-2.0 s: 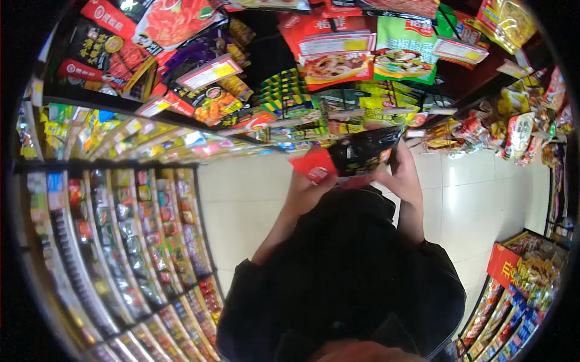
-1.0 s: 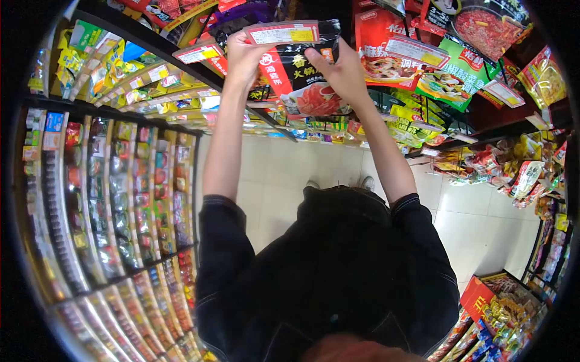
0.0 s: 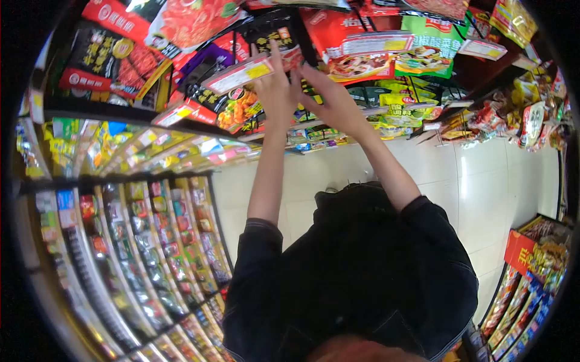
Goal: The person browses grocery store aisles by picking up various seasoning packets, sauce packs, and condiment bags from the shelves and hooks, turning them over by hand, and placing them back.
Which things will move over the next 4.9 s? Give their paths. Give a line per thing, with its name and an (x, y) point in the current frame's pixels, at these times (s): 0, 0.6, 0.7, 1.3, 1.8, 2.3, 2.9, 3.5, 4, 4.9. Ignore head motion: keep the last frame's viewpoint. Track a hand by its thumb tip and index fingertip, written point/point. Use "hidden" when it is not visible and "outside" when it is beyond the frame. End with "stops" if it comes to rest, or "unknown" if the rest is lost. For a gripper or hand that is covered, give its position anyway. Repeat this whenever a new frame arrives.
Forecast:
red spicy pickled fish seasoning pouch: (352, 43) (355, 53) (358, 66) (370, 140) (255, 147) (138, 114) (103, 108) (109, 98) (106, 107) (136, 64)
left hand: (296, 70)/(275, 41) (338, 57)/(317, 42) (339, 60)/(329, 50) (343, 128)/(339, 108) (197, 136)/(190, 126) (71, 98)/(68, 91) (62, 120)/(44, 116) (71, 108)/(47, 105) (64, 113)/(45, 105) (103, 59)/(78, 63)
right hand: (304, 95)/(304, 73) (384, 55)/(390, 51) (388, 61)/(388, 60) (397, 132)/(394, 127) (308, 132)/(303, 112) (95, 83)/(106, 72) (62, 78)/(73, 69) (76, 70)/(87, 53) (67, 81)/(76, 67) (344, 127)/(333, 117)

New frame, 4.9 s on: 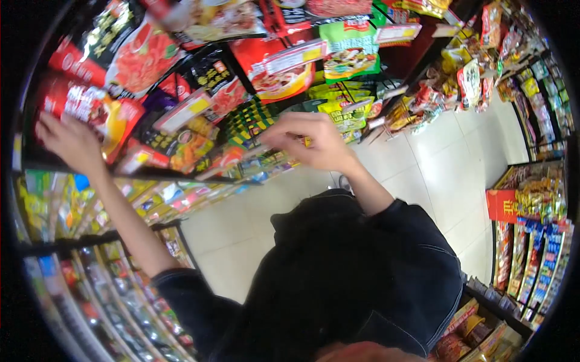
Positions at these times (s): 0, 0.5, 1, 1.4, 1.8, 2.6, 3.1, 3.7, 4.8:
red spicy pickled fish seasoning pouch: (95, 113) (83, 122) stops
green pickled pepper fish seasoning pouch: (350, 50) (345, 50) (386, 80) (413, 135) (440, 109) (436, 20) outside outside outside
black and red spicy hot pot base packet: (322, 11) (322, 11) (322, 11) (322, 11) outside (324, 182) (321, 189) (322, 190) (314, 182)
left hand: (67, 109)/(46, 112) (344, 158)/(350, 144) (321, 136)/(326, 126) outside outside (307, 165)/(279, 121) (310, 187)/(296, 163) (308, 184)/(294, 161) (293, 177)/(279, 155)
right hand: (282, 138)/(270, 131) (363, 57)/(379, 44) (405, 91)/(396, 84) (433, 147)/(425, 136) (456, 129)/(446, 103) (472, 34)/(458, 24) outside outside outside

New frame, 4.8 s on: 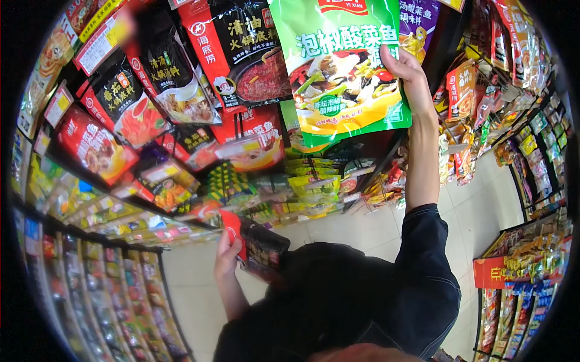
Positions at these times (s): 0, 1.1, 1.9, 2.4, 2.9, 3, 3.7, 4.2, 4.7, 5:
green pickled pepper fish seasoning pouch: (344, 63) (328, 79) stops
black and red spicy hot pot base packet: (256, 246) (337, 179) (330, 145) (327, 142) (319, 121) (318, 118) (315, 124) stops
left hand: (238, 238)/(233, 218) (321, 176)/(313, 162) (319, 124)/(319, 112) (321, 113)/(319, 107) (311, 147)/(308, 126) (311, 154)/(311, 132) (295, 271)/(299, 259) (226, 305)/(227, 299) (228, 294)/(229, 292) (228, 284)/(231, 283)
right hand: (380, 47)/(363, 47) (346, 159)/(343, 154) (334, 124)/(333, 119) (333, 119)/(333, 117) (324, 97)/(330, 96) (324, 99)/(331, 94) (327, 359)/(345, 348) outside (266, 224)/(262, 214) (279, 168)/(279, 163)

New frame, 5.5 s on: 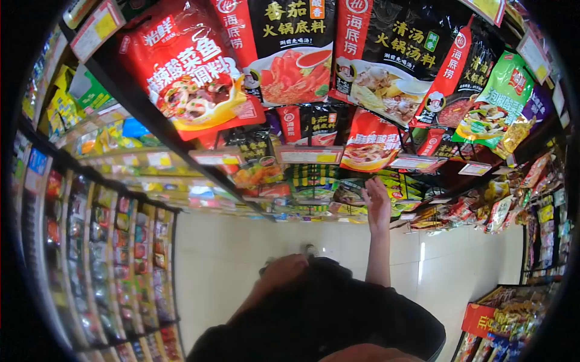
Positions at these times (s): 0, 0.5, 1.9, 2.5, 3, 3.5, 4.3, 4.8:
black and red clear broth hot pot packet: (390, 59) (390, 59) (464, 156) (331, 235) (319, 231) (308, 247) (374, 212) (402, 169)
red spicy pickled fish seasoning pouch: (372, 142) (372, 142) (372, 142) (372, 142) (372, 142) (372, 149) (403, 257) (388, 263)
left hand: (302, 265)/(303, 264) (270, 262)/(272, 262) (267, 251)/(270, 250) (314, 226)/(312, 215) (302, 219)/(296, 211) (284, 244)/(284, 235) (379, 178)/(373, 168) (401, 146)/(401, 136)
right hand: (378, 187)/(375, 178) (344, 206)/(342, 204) (507, 122)/(506, 104) (355, 235)/(358, 233) (401, 154)/(413, 140) (398, 156)/(400, 152) (427, 242)/(421, 239) (410, 252)/(403, 251)

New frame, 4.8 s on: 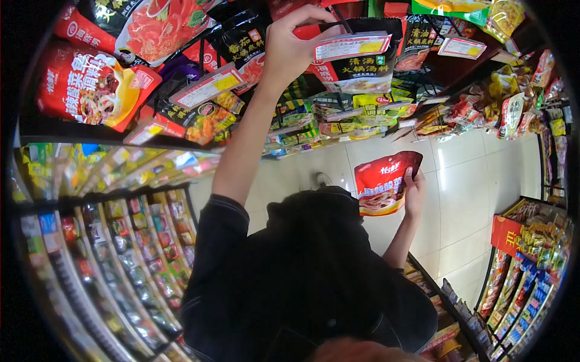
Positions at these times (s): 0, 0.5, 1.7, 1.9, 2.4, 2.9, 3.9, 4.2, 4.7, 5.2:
black and red clear broth hot pot packet: (353, 63) (346, 82) (347, 74) (348, 77) (343, 69) (346, 70) (348, 83) (355, 70) (354, 81) (337, 62)
red spicy pickled fish seasoning pouch: (385, 184) (382, 181) (378, 181) (379, 180) (380, 178) (378, 175) (380, 177) (379, 178) (381, 176) (376, 180)
left hand: (337, 35)/(332, 22) (336, 46)/(334, 25) (334, 49)/(334, 29) (335, 47)/(335, 28) (336, 40)/(334, 25) (341, 48)/(336, 28) (332, 48)/(337, 28) (336, 36)/(335, 21) (323, 43)/(325, 29) (314, 32)/(310, 19)
right hand: (410, 167)/(401, 166) (406, 164)/(398, 164) (404, 165)/(395, 164) (404, 164)/(395, 164) (404, 162)/(396, 162) (403, 158)/(394, 159) (404, 163)/(396, 163) (404, 165)/(396, 164) (403, 165)/(395, 163) (397, 170)/(390, 167)

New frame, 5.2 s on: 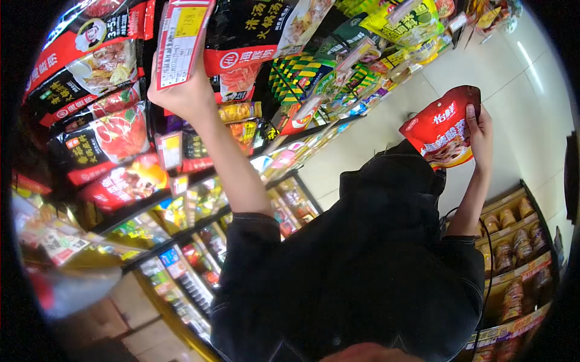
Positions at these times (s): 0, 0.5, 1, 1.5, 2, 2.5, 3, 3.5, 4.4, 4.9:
black and red clear broth hot pot packet: (263, 27) (266, 27) (263, 30) (252, 15) (279, 39) (288, 55) (258, 30) (245, 27) (111, 139) (111, 139)
red spicy pickled fish seasoning pouch: (444, 129) (452, 146) (437, 148) (449, 144) (454, 145) (451, 146) (448, 139) (454, 134) hidden hidden
left hand: (199, 36)/(182, 33) (169, 37)/(165, 26) (177, 36)/(162, 27) (175, 35)/(164, 25) (212, 44)/(191, 32) (222, 64)/(213, 48) (183, 50)/(169, 47) (186, 33)/(167, 41) (194, 170)/(210, 168) unknown
right hand: (469, 105)/(460, 101) (481, 129)/(472, 126) (464, 136)/(458, 126) (476, 132)/(469, 123) (482, 134)/(474, 130) (477, 132)/(469, 130) (473, 125)/(467, 117) (478, 118)/(471, 112) unknown

